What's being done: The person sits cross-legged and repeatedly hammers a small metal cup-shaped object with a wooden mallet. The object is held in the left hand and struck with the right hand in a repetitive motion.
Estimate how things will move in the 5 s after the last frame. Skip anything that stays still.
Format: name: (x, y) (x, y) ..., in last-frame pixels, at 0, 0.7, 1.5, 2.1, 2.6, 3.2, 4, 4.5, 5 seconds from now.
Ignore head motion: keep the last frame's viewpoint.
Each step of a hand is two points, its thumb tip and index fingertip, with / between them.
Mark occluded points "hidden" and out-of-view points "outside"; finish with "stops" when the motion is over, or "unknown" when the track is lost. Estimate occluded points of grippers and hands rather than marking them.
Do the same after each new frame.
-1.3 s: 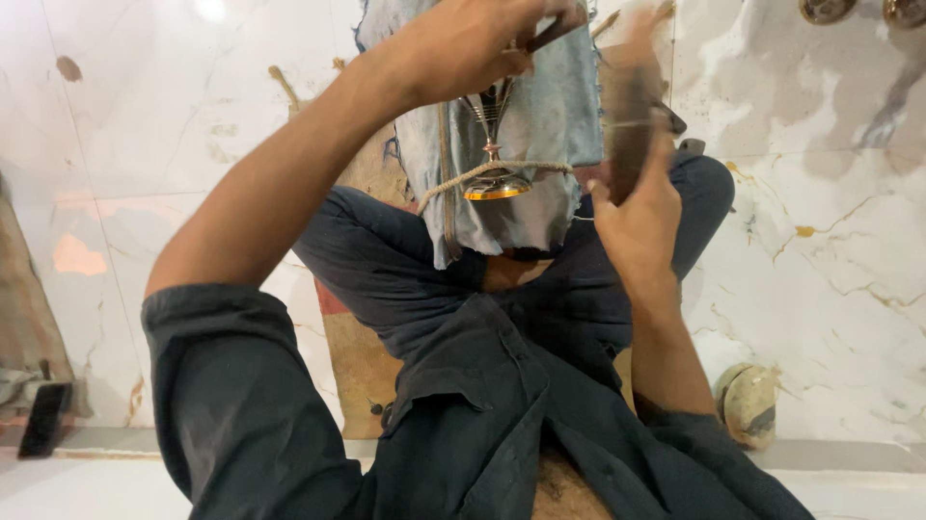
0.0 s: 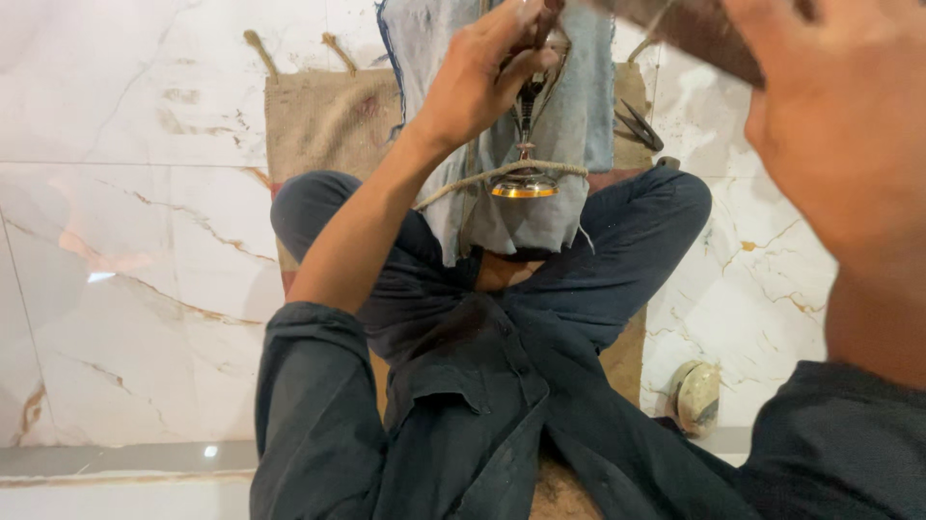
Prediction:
wooden mallet stick: (709, 32) (636, 76) (714, 54) (742, 88) (695, 127) (673, 164) (602, 276) stops
small dark metal chisel: (541, 29) (454, 96) (557, 37) (589, 37) (610, 55) (610, 90) (297, 88) (318, 88) (323, 90)
left hand: (549, 55)/(548, 18) (502, 73)/(478, 57) (572, 52)/(569, 17) (586, 64)/(598, 24) (593, 70)/(630, 33) (583, 102)/(613, 82) (324, 90)/(303, 73) (344, 87)/(325, 72) (348, 91)/(330, 74)
right hand: (759, 83)/(772, 23) (707, 86)/(659, 27) (764, 79)/(798, 3) (745, 120)/(807, 33) (693, 153)/(779, 88) (634, 200)/(708, 160) outside (624, 459)/(540, 458) (560, 419)/(534, 406)

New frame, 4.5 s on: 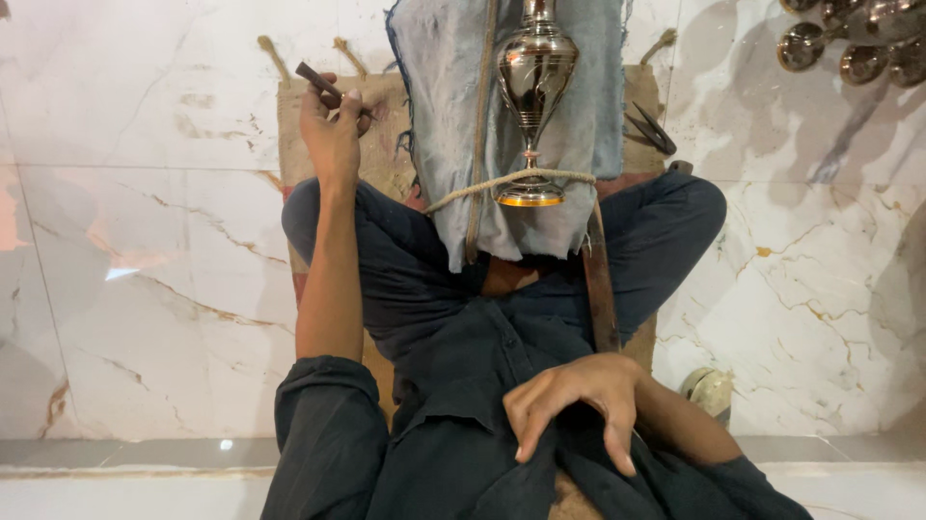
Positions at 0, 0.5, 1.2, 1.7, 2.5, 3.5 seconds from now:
wooden mallet stick: (599, 280) (599, 280) (668, 223) (741, 105) (749, 134) (815, 153)
small dark metal chisel: (327, 91) (332, 93) outside (626, 13) (631, 25) (634, 31)
left hand: (352, 90)/(334, 75) (357, 93)/(339, 76) (603, 37)/outside (603, 40)/outside (596, 56)/(631, 16) (600, 52)/(645, 22)
right hand: (625, 476)/(540, 470) (561, 431)/(535, 416) (623, 254)/(679, 207) (689, 156)/(770, 63) (671, 186)/(768, 117) (718, 181)/(830, 159)

